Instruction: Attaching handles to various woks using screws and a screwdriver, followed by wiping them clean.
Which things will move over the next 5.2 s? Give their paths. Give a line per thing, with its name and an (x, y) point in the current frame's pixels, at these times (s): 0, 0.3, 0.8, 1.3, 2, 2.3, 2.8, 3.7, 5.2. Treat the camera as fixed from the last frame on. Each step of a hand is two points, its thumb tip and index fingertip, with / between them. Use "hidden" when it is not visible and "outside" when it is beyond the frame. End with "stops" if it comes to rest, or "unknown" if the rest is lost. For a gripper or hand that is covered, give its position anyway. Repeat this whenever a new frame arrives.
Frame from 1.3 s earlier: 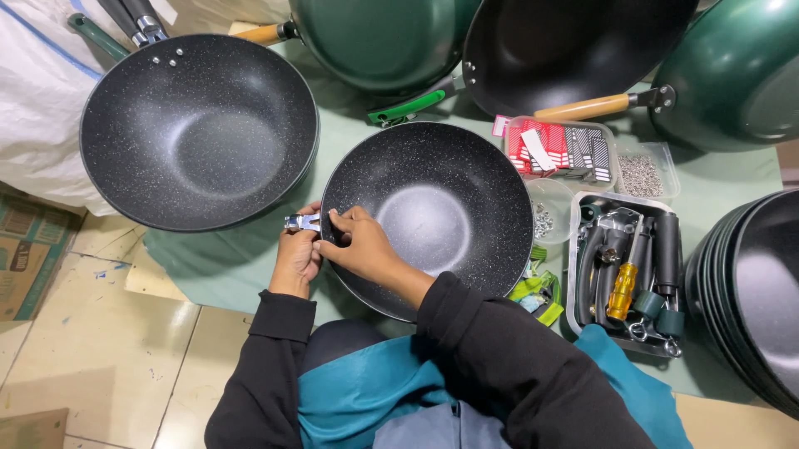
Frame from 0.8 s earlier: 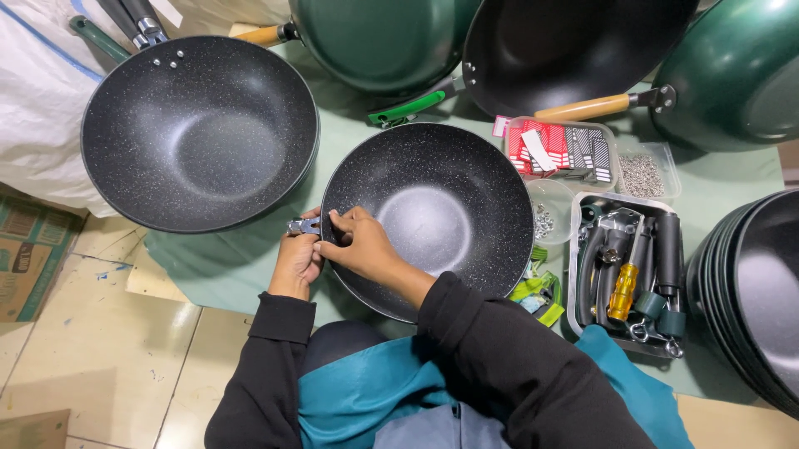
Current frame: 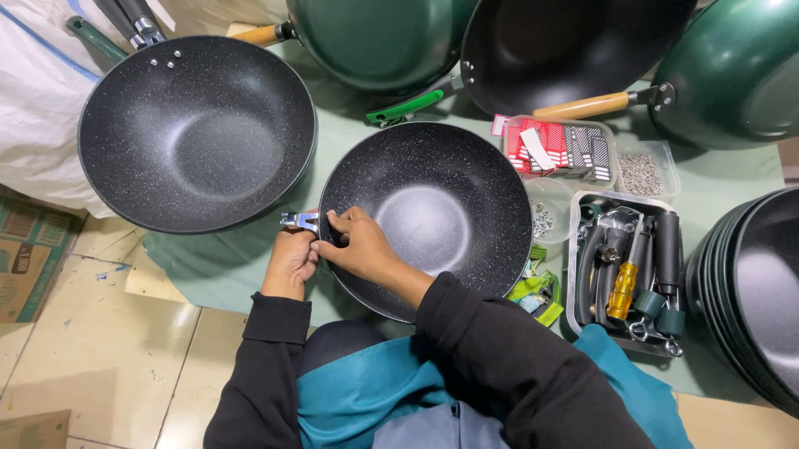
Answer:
green wok with speckled black interior: (424, 222) (425, 221) (425, 223) (424, 223) (424, 223) (419, 227) (405, 197) (482, 192) (479, 210)
chrome handle bracket: (300, 221) (300, 221) (301, 219) (299, 221) (302, 221) (294, 225) (299, 187) (583, 160) (586, 185)
left hand: (324, 232)/(320, 220) (322, 229)/(320, 219) (323, 229)/(320, 220) (330, 226)/(323, 208) (327, 240)/(326, 220) (319, 240)/(317, 218) (326, 190)/(313, 172) (573, 138)/(570, 137) (566, 164)/(561, 165)
right hand: (319, 241)/(328, 212) (319, 241)/(328, 212) (320, 244)/(329, 213) (343, 233)/(329, 215) (317, 274)/(335, 219) (317, 270)/(330, 219) (330, 252)/(311, 189) (569, 197)/(572, 176) (567, 192)/(564, 186)

